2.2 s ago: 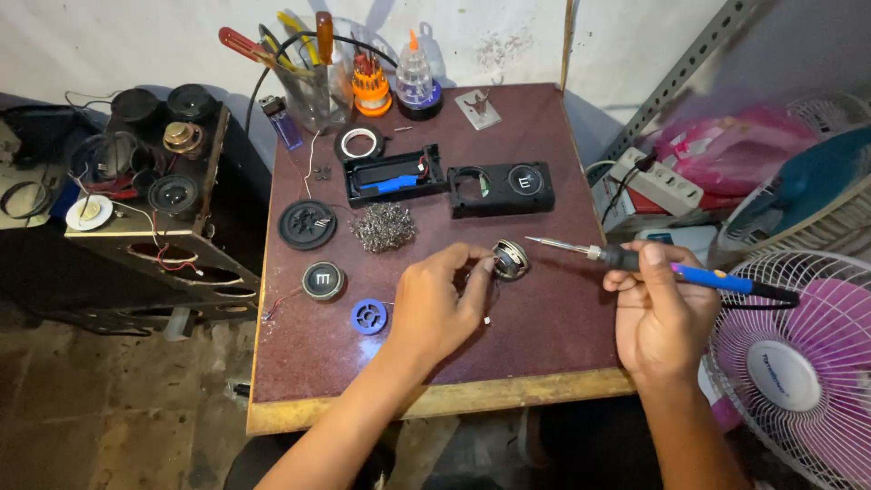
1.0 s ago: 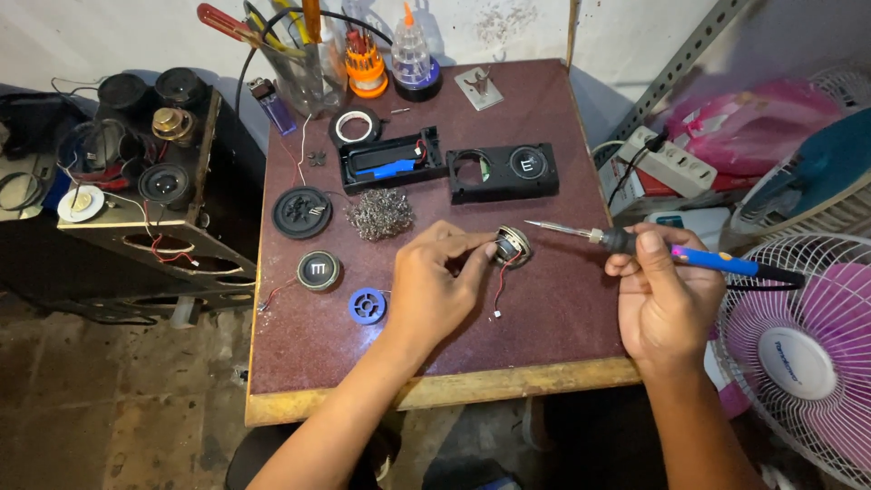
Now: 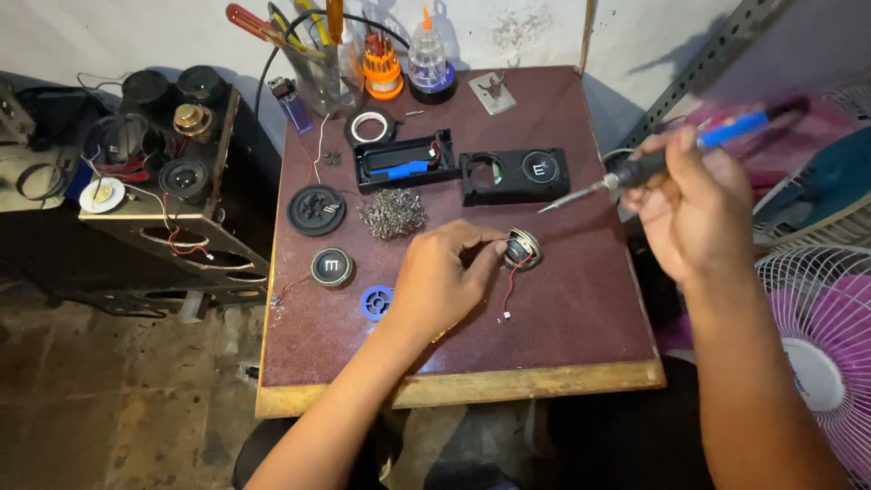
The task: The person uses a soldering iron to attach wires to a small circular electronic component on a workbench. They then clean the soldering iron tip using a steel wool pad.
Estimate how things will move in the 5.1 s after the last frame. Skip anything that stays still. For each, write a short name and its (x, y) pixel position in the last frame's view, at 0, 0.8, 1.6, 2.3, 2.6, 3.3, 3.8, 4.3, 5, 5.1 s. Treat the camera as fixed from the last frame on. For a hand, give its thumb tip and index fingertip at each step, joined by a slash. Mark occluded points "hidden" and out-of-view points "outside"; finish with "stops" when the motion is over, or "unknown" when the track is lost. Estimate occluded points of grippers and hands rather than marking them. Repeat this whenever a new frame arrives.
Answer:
blue-handled soldering iron: (664, 159) (616, 117) (596, 126) (586, 131) stops
left hand: (500, 246)/(507, 243) (499, 226)/(502, 231) (482, 231)/(504, 232) (483, 233)/(501, 233) (483, 232)/(501, 232) (480, 234)/(502, 233) (483, 233)/(502, 233) (488, 233)/(504, 234) (482, 233)/(508, 230) (480, 237)/(507, 230)
right hand: (678, 132)/(653, 154) (619, 95)/(597, 113) (579, 117)/(571, 132) (570, 125)/(567, 132) (569, 125)/(564, 133) (564, 125)/(560, 133) stops

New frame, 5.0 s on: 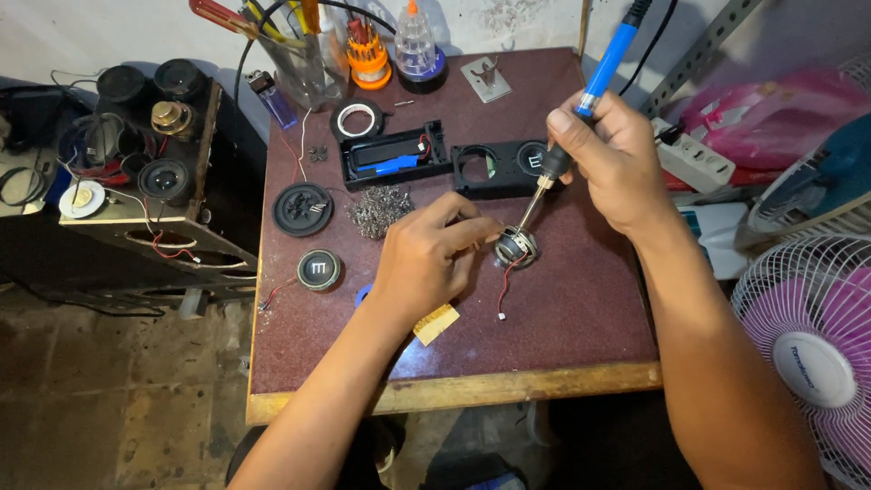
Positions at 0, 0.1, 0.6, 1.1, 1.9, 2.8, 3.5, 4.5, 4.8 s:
blue-handled soldering iron: (574, 125) (574, 125) (575, 125) (588, 119) (659, 108) stops
thin silver solder wire: (506, 227) (506, 228) (508, 229) (509, 227) hidden (440, 220) stops
left hand: (473, 234)/(499, 231) (471, 238)/(499, 231) (474, 235)/(500, 232) (486, 233)/(500, 235) (455, 232)/(469, 197) (512, 270)/(513, 236) (520, 274)/(524, 254) (510, 271)/(509, 260) (503, 265)/(508, 254)
right hand: (554, 119)/(558, 129) (553, 119)/(557, 129) (557, 120)/(557, 128) (573, 109)/(576, 116) (659, 83)/(638, 101) (665, 84)/(642, 104) (666, 83)/(643, 103) (659, 86)/(637, 105) (659, 86)/(637, 105)

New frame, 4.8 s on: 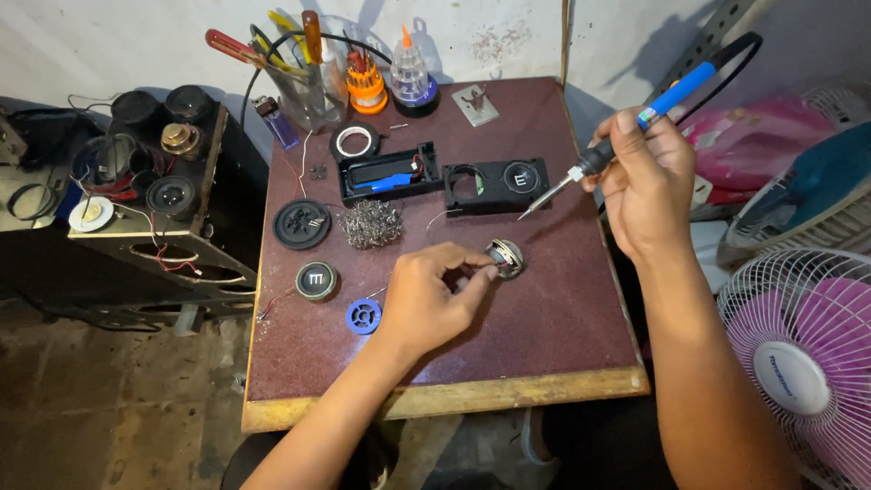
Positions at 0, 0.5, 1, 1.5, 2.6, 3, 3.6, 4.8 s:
blue-handled soldering iron: (626, 132) (626, 133) (629, 132) (631, 131) (623, 131) (619, 131) (616, 132) (506, 131)
left hand: (488, 274)/(493, 264) (492, 288)/(487, 269) (504, 305)/(483, 270) (486, 294)/(476, 281) (481, 262)/(491, 253) stops
right hand: (624, 111)/(607, 128) (626, 111)/(609, 128) (627, 111)/(610, 128) (627, 111)/(610, 128) (618, 114)/(601, 128) (615, 112)/(598, 128) (611, 116)/(594, 131) (488, 116)/(490, 137)

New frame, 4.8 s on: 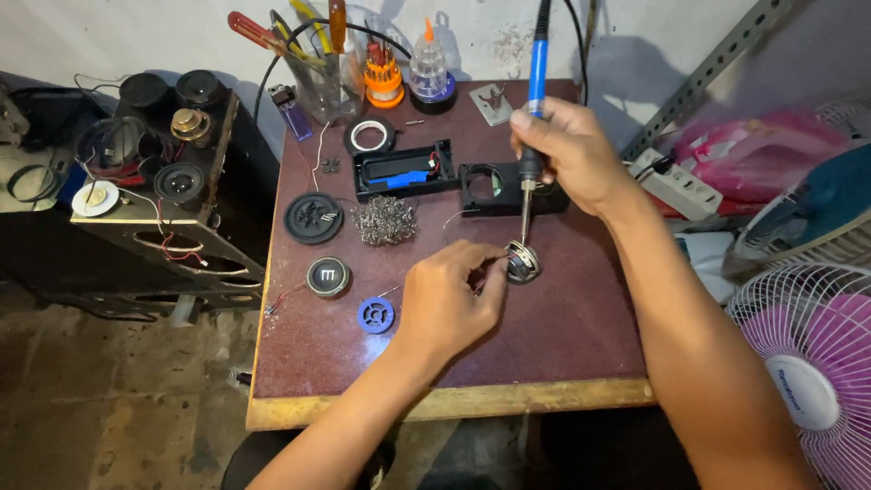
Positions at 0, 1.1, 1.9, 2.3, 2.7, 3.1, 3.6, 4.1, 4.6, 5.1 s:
blue-handled soldering iron: (533, 131) (516, 141) (513, 144) (522, 137) (517, 140) (516, 141) (518, 138) (514, 141) (523, 134) (535, 123)
right hand: (518, 114)/(516, 137) (493, 129)/(497, 151) (494, 130)/(496, 154) (505, 130)/(507, 144) (499, 132)/(508, 151) (496, 135)/(503, 150) (500, 132)/(501, 143) (495, 135)/(502, 149) (507, 125)/(507, 140) (519, 113)/(522, 131)

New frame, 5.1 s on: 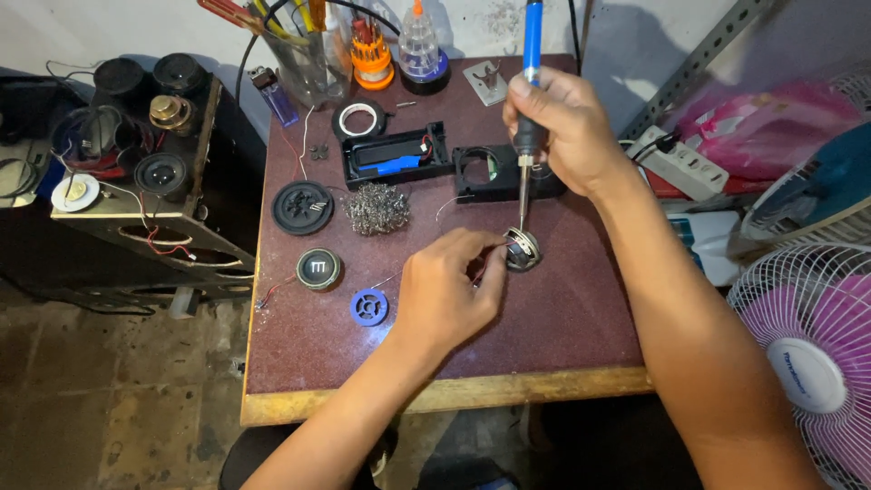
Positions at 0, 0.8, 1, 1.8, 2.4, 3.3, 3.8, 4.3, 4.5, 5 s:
blue-handled soldering iron: (531, 101) (576, 66) (576, 68) (573, 67) (607, 50) (660, 102) (665, 97) (635, 110) (630, 47) (633, 73)
left hand: (500, 253)/(504, 246) (500, 255)/(505, 244) (501, 253)/(506, 242) (503, 253)/(501, 242) (491, 266)/(496, 223) (482, 267)/(487, 232) (489, 256)/(500, 240) (626, 85)/(617, 91) (610, 37)/(606, 68) (639, 52)/(628, 72)
right hand: (514, 90)/(518, 110) (564, 46)/(554, 80) (562, 46)/(551, 82) (560, 46)/(550, 82) (600, 27)/(584, 57) (666, 81)/(649, 84) (672, 80)/(657, 96) (654, 80)/(613, 100) (630, 87)/(604, 126) (622, 116)/(631, 75)

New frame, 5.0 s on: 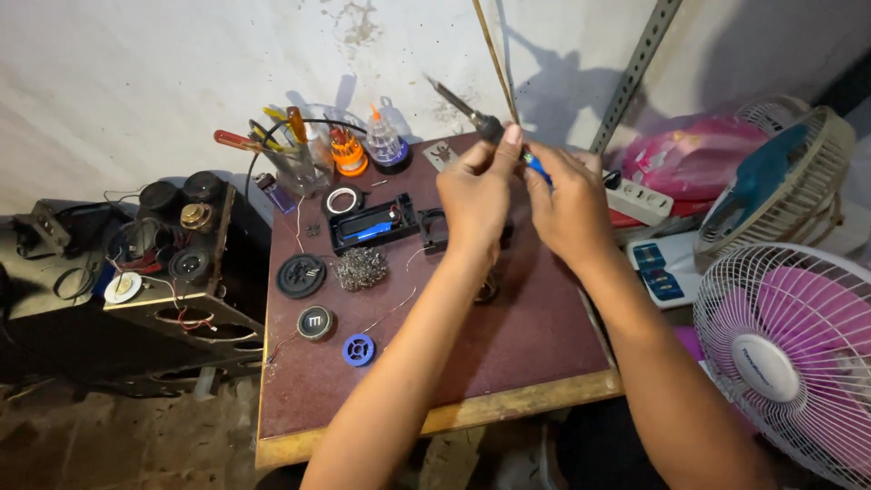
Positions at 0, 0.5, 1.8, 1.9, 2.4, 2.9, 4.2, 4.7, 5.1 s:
blue-handled soldering iron: (512, 144) (492, 152) (466, 178) stops
small round speaker driver with red and black leads: (487, 287) (487, 287) (487, 287) (487, 287) (476, 286) (491, 291) (512, 321) stops
left hand: (516, 130)/(518, 142) (415, 286)/(417, 263) (393, 297)/(394, 268) (394, 299)/(395, 272) (431, 314)/(431, 290) (454, 328)/(454, 299) (467, 348)/(483, 349) (469, 350)/(482, 350) (474, 355)/(479, 359)
right hand: (526, 171)/(522, 144) (506, 165)/(508, 169) (491, 227)/(486, 207) (494, 282)/(475, 251) (476, 304)/(452, 272) (483, 322)/(461, 274) (503, 344)/(478, 294) stops

